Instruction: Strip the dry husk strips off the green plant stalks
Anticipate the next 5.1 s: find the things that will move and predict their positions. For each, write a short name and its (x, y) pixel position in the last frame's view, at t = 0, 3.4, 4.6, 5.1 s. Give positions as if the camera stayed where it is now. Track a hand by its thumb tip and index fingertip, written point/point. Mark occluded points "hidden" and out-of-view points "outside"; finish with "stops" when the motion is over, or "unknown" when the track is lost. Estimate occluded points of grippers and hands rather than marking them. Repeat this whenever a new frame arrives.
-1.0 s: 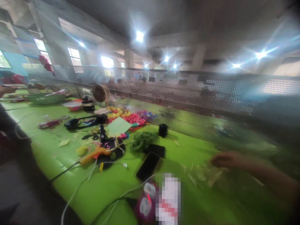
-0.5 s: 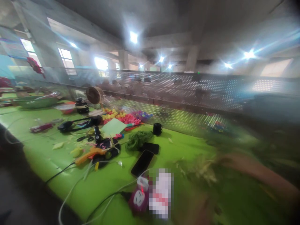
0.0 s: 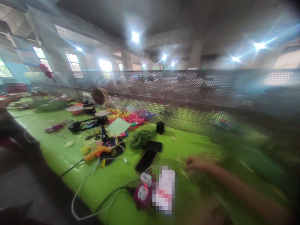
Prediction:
green plant stalk with pale husk strips: hidden hidden (227, 172) (241, 190)
right hand: (183, 167)/(188, 169) (187, 118)/(185, 118) (240, 172)/(234, 175) (245, 189)/(242, 193)

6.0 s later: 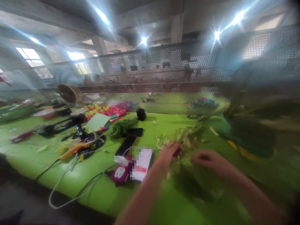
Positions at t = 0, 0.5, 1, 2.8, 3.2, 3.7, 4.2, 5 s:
green plant stalk with pale husk strips: (187, 147) (194, 150) (188, 146) (188, 142) (191, 144) (193, 147) (194, 147) (189, 146)
left hand: (179, 144)/(181, 150) (191, 152)/(194, 158) (184, 146)/(187, 153) (180, 144)/(184, 150) (183, 146)/(186, 153) (187, 149)/(188, 156) (190, 150)/(190, 156) (183, 147)/(185, 154)
right hand: (194, 161)/(194, 164) (197, 151)/(198, 153) (200, 160)/(199, 158) (210, 211)/(197, 195) (199, 154)/(195, 153) (199, 150)/(196, 153) (198, 150)/(198, 150) (206, 145)/(204, 145)

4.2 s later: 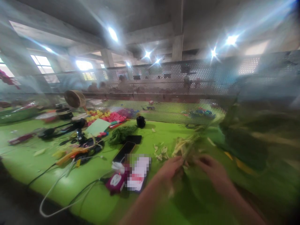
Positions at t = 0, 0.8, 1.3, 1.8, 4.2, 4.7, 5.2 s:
green plant stalk with pale husk strips: (190, 156) (186, 155) (190, 160) (185, 160) (182, 161) (185, 160) (178, 160)
left hand: (186, 159)/(187, 165) (180, 156)/(182, 163) unknown
right hand: (194, 159)/(194, 160) (201, 155)/(200, 155) (190, 161)/(189, 162) unknown

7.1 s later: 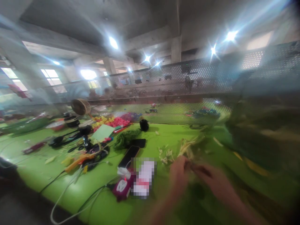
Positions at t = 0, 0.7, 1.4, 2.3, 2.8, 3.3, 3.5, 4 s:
green plant stalk with pale husk strips: (191, 164) (192, 165) (188, 156) (194, 167) (191, 162) (188, 164) (185, 162) (192, 166)
left hand: (190, 164)/(193, 165) (187, 159)/(186, 161) (176, 152)/(176, 153) (189, 168)/(193, 170) (185, 157)/(184, 159) (180, 153)/(180, 156) (176, 151)/(175, 154) (192, 163)/(191, 164)
right hand: (196, 170)/(193, 171) (195, 171)/(190, 168) (206, 168)/(201, 160) (197, 169)/(192, 169) (198, 172)/(190, 166) unknown

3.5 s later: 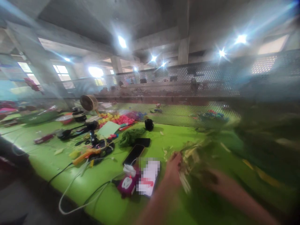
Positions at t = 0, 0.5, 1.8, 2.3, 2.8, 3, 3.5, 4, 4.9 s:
green plant stalk with pale husk strips: (191, 165) (199, 170) (199, 170) (200, 171) (199, 172) stops
left hand: (183, 153)/(181, 156) (200, 167)/(198, 168) (199, 169)/(197, 165) (199, 169)/(199, 170) (196, 171)/(197, 170) (195, 173)/(198, 171) (197, 172)/(199, 170) (198, 173)/(196, 170) (200, 172)/(198, 170)
right hand: (205, 184)/(200, 170) (202, 169)/(197, 168) (202, 171)/(203, 176) (205, 170)/(203, 172) (203, 172)/(199, 172) (203, 172)/(199, 171) (203, 173)/(201, 175) (203, 173)/(201, 173) (204, 177)/(202, 176)

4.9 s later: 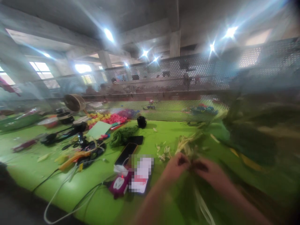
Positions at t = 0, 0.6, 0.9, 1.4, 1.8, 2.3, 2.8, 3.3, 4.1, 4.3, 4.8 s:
green plant stalk with pale husk strips: (191, 166) (190, 166) (191, 168) (192, 166) (193, 167) (192, 167) (191, 168) (190, 167) (187, 162) (187, 162) (188, 160)
left hand: (191, 165)/(188, 163) (188, 168)/(187, 164) (188, 169)/(190, 165) (188, 165)/(192, 164) (188, 166)/(193, 165) (188, 167)/(191, 165) (186, 167)/(190, 165) (186, 166)/(190, 165) (182, 157)/(180, 159) (182, 154)/(179, 158) (180, 154)/(179, 157)
right hand: (195, 169)/(192, 169) (194, 166)/(192, 167) (194, 167)/(193, 168) (195, 165)/(191, 162) (195, 166)/(192, 165) (199, 165)/(197, 164) (195, 167)/(193, 165) (195, 165)/(195, 163) (196, 162)/(196, 166) stops

